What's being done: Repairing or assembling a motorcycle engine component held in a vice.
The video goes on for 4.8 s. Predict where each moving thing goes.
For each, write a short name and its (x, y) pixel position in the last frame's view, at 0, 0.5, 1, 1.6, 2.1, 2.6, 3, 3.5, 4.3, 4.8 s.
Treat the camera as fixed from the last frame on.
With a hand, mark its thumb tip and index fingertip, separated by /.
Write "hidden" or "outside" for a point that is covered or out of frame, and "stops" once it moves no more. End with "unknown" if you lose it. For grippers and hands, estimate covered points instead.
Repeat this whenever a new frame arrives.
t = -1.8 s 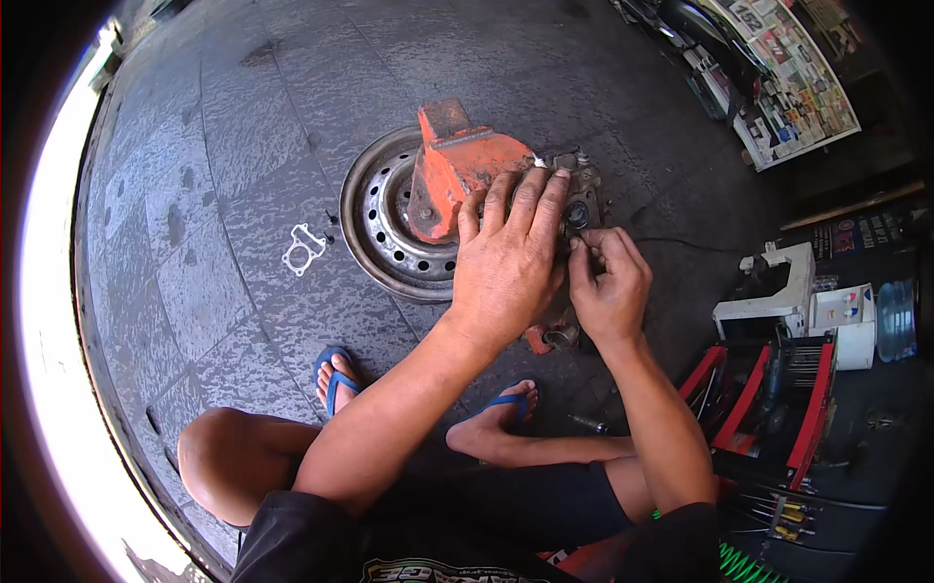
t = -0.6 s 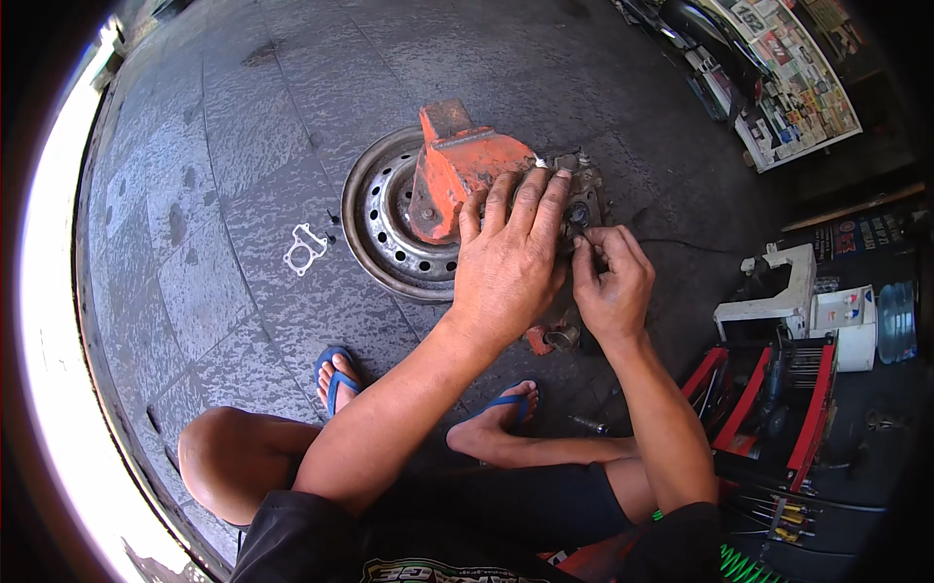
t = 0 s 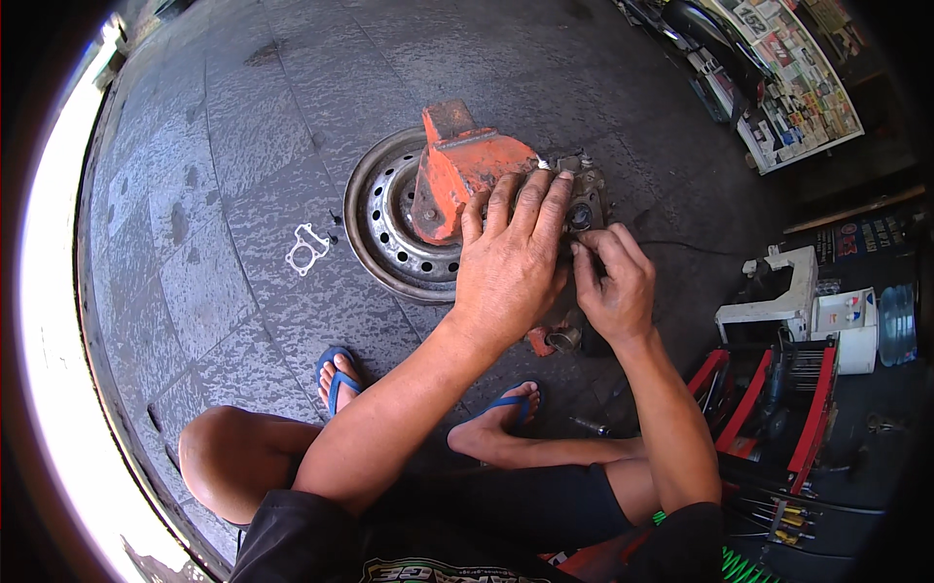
small scraper blade: (572, 240) (577, 231) (578, 230) (575, 234) (574, 230) (577, 230) (578, 230) (578, 232) (592, 233) (584, 244)
right hand: (582, 239)/(584, 232) (589, 236)/(588, 223) (587, 235)/(587, 222) (586, 236)/(586, 224) (585, 235)/(585, 224) (586, 233)/(587, 222) (588, 234)/(589, 224) (587, 235)/(587, 224) (600, 236)/(603, 225) (597, 240)/(599, 231)

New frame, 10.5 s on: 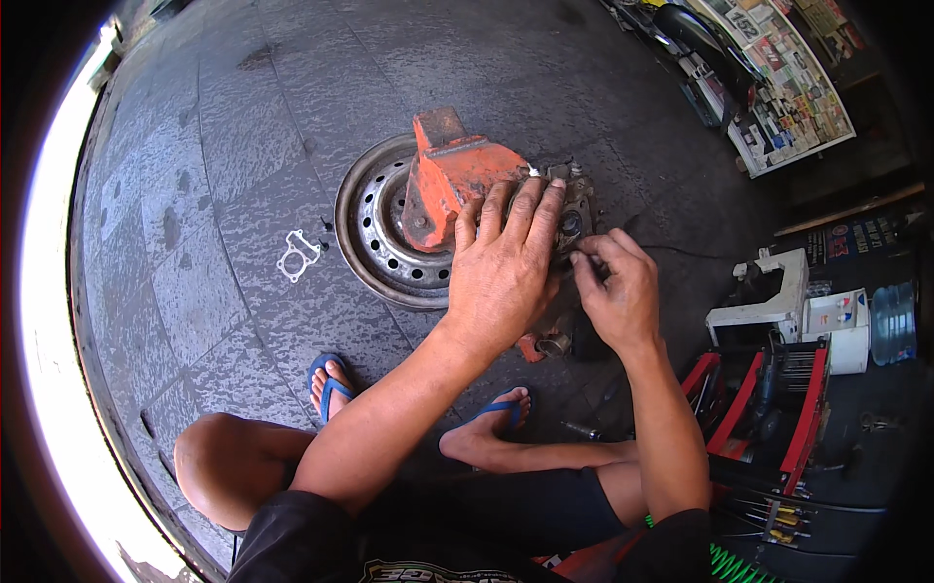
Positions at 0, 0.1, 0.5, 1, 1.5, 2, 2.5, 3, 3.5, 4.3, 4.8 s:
small scraper blade: (572, 251) (571, 251) (567, 252) (575, 242) (576, 236) (567, 240) (588, 237) (579, 246) (585, 240) (575, 249) (580, 246)

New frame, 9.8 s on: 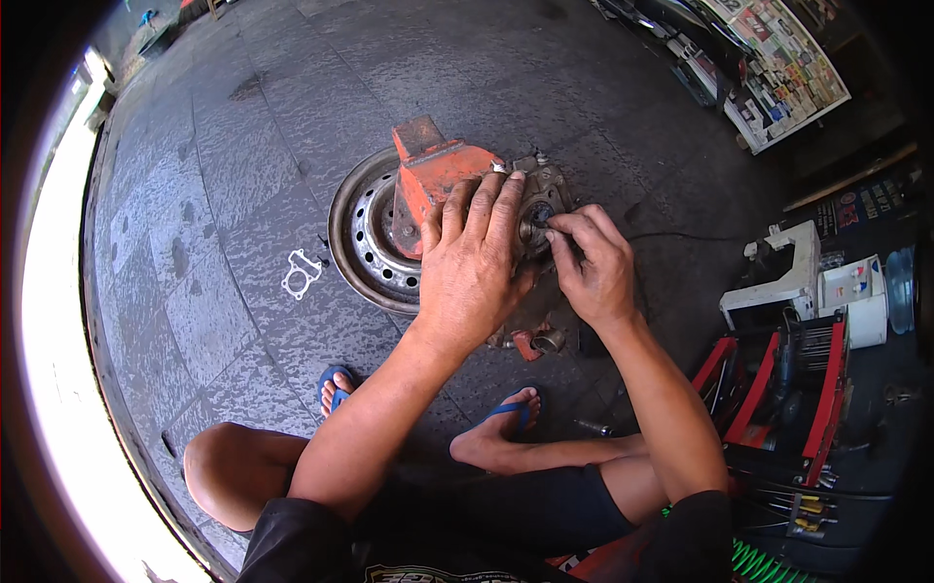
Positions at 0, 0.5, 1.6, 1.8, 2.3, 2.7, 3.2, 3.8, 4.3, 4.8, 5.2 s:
grey metal cylinder head: (536, 217) (532, 227) (502, 230) (509, 244) (516, 253) (520, 176) (516, 192) (496, 219) (506, 221) (502, 223) (499, 224)
small scraper blade: (546, 229) (579, 222) (566, 240) (573, 241) (598, 220) (620, 200) (597, 190) (571, 206) (580, 240) (594, 268) (567, 260)
left hand: (527, 266)/(514, 169) (528, 218)/(505, 165) (554, 210)/(527, 189) (581, 215)/(522, 194) (586, 221)/(526, 194) (510, 131)/(483, 128) (477, 215)/(453, 166) (478, 259)/(437, 214) (503, 257)/(456, 218) (384, 253)/(418, 236) (520, 274)/(425, 226)
right hand: (558, 228)/(555, 217) (578, 226)/(579, 226) (560, 242)/(556, 234) (572, 245)/(567, 232) (577, 243)/(569, 230) (614, 204)/(607, 196) (595, 189)/(588, 182) (570, 212)/(568, 203) (578, 243)/(579, 242) (595, 271)/(597, 271) (573, 262)/(573, 259)

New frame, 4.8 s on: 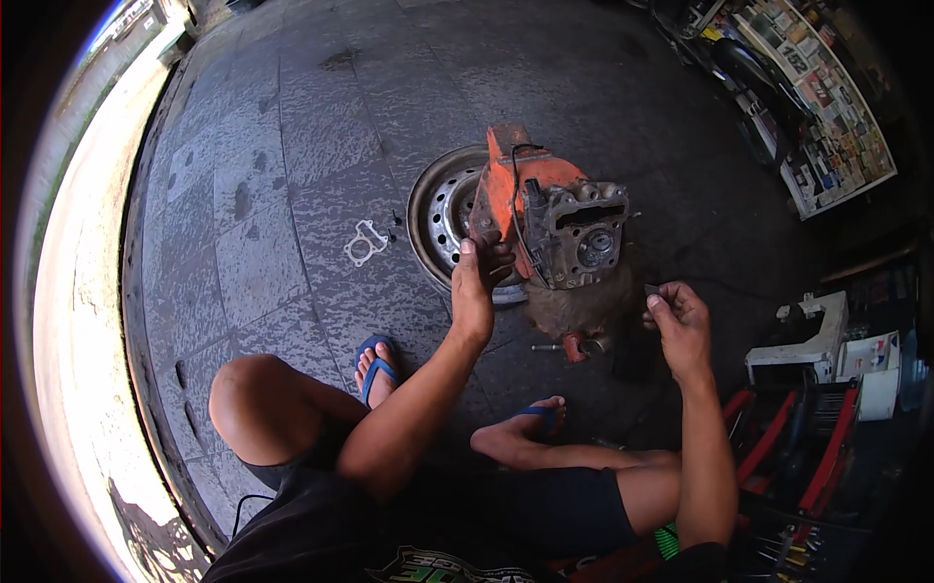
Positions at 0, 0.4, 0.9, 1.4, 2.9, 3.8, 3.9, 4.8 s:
grey metal cylinder head: (581, 233) (578, 233) (602, 230) (605, 232) (612, 229) (610, 226) (610, 225) (604, 221)
small scraper blade: (651, 290) (630, 277) (652, 259) (647, 278) (617, 262) (619, 254) (619, 251) (616, 248)
left hand: (473, 234)/(501, 229) (590, 280)/(513, 220) (611, 267)/(541, 208) (606, 273)/(540, 211) (608, 265)/(610, 209) (606, 259)/(612, 205) (607, 266)/(613, 205) (602, 269)/(610, 203)
right hand: (652, 292)/(653, 293) (636, 280)/(636, 277) (654, 260)/(652, 256) (650, 278)/(651, 274) (623, 267)/(626, 260) (622, 259)/(626, 251) (625, 256)/(628, 247) (620, 252)/(621, 241)

